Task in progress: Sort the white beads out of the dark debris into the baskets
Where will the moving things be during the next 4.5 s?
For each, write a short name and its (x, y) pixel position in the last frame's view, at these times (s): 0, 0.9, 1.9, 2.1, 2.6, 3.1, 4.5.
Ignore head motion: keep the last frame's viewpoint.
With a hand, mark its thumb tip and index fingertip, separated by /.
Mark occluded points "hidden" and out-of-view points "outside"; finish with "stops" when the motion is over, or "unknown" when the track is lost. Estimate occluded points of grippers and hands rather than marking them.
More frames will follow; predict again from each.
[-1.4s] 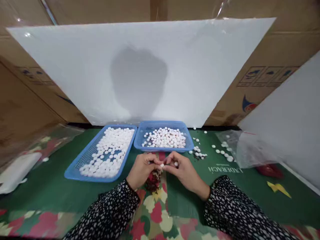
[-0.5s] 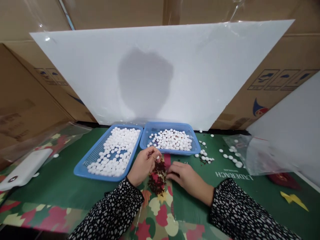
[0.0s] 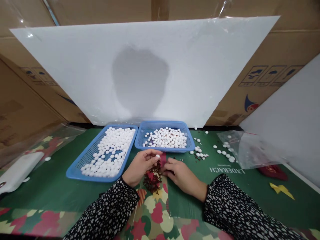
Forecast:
white bead: (158, 157) (163, 163) (162, 156) hidden hidden hidden hidden
left hand: (161, 157)/(162, 155) (167, 164)/(161, 163) (164, 158)/(161, 155) (155, 161)/(156, 150) (160, 157)/(158, 156) (164, 160)/(164, 160) (166, 161)/(163, 160)
right hand: (166, 172)/(161, 174) (167, 159)/(166, 162) (165, 156)/(164, 155) (170, 137)/(168, 136) (161, 169)/(159, 167) (164, 173)/(160, 171) (167, 160)/(167, 163)

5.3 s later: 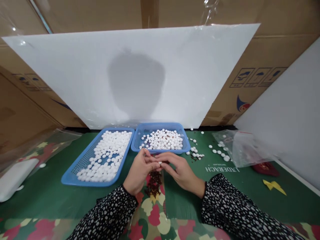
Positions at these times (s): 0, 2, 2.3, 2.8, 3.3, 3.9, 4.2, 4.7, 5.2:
handful of white beads: hidden (112, 140) (142, 160) (150, 163) (152, 163) (151, 162) (150, 162) (144, 166) (147, 165)
left hand: (162, 162)/(153, 158) (117, 135)/(115, 135) (147, 152)/(148, 153) (159, 159)/(157, 163) (160, 162)/(158, 164) (159, 161)/(157, 163) (158, 160)/(157, 163) (151, 156)/(154, 153) (155, 158)/(157, 158)
right hand: (163, 165)/(156, 162) (159, 174)/(153, 173) (160, 168)/(158, 168) (164, 159)/(165, 159) (163, 162)/(161, 162) (160, 162)/(158, 161) (159, 165)/(156, 162) (165, 146)/(162, 143) (162, 164)/(160, 166)

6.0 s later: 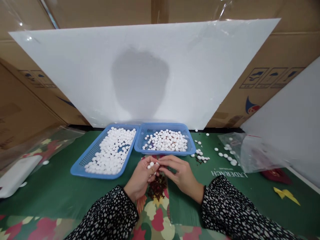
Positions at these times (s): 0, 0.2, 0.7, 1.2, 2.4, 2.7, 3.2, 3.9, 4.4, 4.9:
handful of white beads: (151, 165) (151, 164) (146, 167) (148, 170) (149, 164) (148, 164) (148, 164) (148, 170) (149, 171) (150, 174)
left hand: (161, 162)/(158, 166) (161, 161)/(159, 164) (151, 155)/(155, 157) (157, 158)/(159, 158) (161, 162)/(159, 164) (160, 160)/(157, 164) (161, 162)/(157, 165) (155, 157)/(156, 158) (158, 159)/(158, 160) (161, 162)/(157, 166)
right hand: (162, 168)/(157, 164) (160, 168)/(156, 164) (166, 160)/(162, 160) (164, 167)/(162, 169) (162, 164)/(163, 165) (162, 165)/(162, 165) (160, 166)/(160, 162) (169, 157)/(165, 155) (165, 164)/(163, 166) (162, 164)/(162, 166)

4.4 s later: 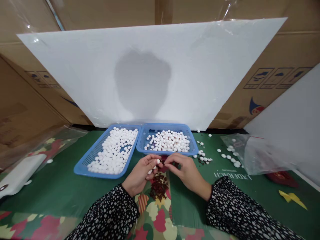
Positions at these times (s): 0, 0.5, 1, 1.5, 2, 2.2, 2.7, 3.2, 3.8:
white bead: (158, 161) (161, 165) (162, 168) (161, 167) (160, 164) hidden hidden hidden hidden
left hand: (160, 159)/(160, 161) (163, 162)/(159, 166) (164, 163)/(160, 167) (164, 163)/(160, 168) (160, 159)/(157, 163) (156, 155)/(158, 163) (157, 157)/(155, 161) (162, 163)/(159, 163) (163, 164)/(158, 166)
right hand: (167, 165)/(165, 167) (164, 165)/(164, 167) (164, 166)/(165, 168) (163, 167)/(164, 169) (162, 165)/(158, 162) (168, 148)/(166, 147) (167, 158)/(165, 157) (168, 164)/(167, 165) (165, 164)/(161, 164)

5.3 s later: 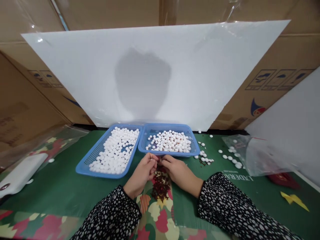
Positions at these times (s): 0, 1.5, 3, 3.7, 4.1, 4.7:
white bead: hidden (161, 162) (164, 166) (167, 163) hidden hidden
left hand: (158, 158)/(156, 161) (163, 161)/(162, 161) (166, 165)/(167, 164) (162, 157)/(159, 162) (161, 161)/(160, 165) (166, 163)/(165, 164)
right hand: (165, 167)/(160, 167) (167, 172)/(164, 173) (167, 167)/(168, 168) (169, 163)/(166, 161) (179, 151)/(174, 148) (174, 171)/(173, 175)

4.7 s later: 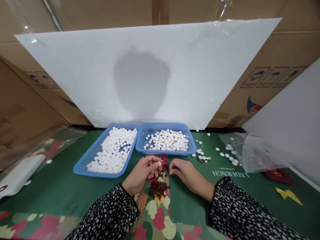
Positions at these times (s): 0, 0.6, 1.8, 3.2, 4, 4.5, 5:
left hand: (162, 162)/(162, 163) (162, 161)/(161, 163) (165, 167)/(160, 170) (162, 162)/(162, 161) (164, 166)/(162, 168) (164, 167)/(164, 168) (161, 161)/(156, 159)
right hand: (171, 169)/(170, 174) (169, 164)/(168, 163) (164, 168)/(165, 166) (166, 164)/(166, 164) (164, 166)/(165, 168) (164, 168)/(166, 169) (166, 163)/(162, 160)

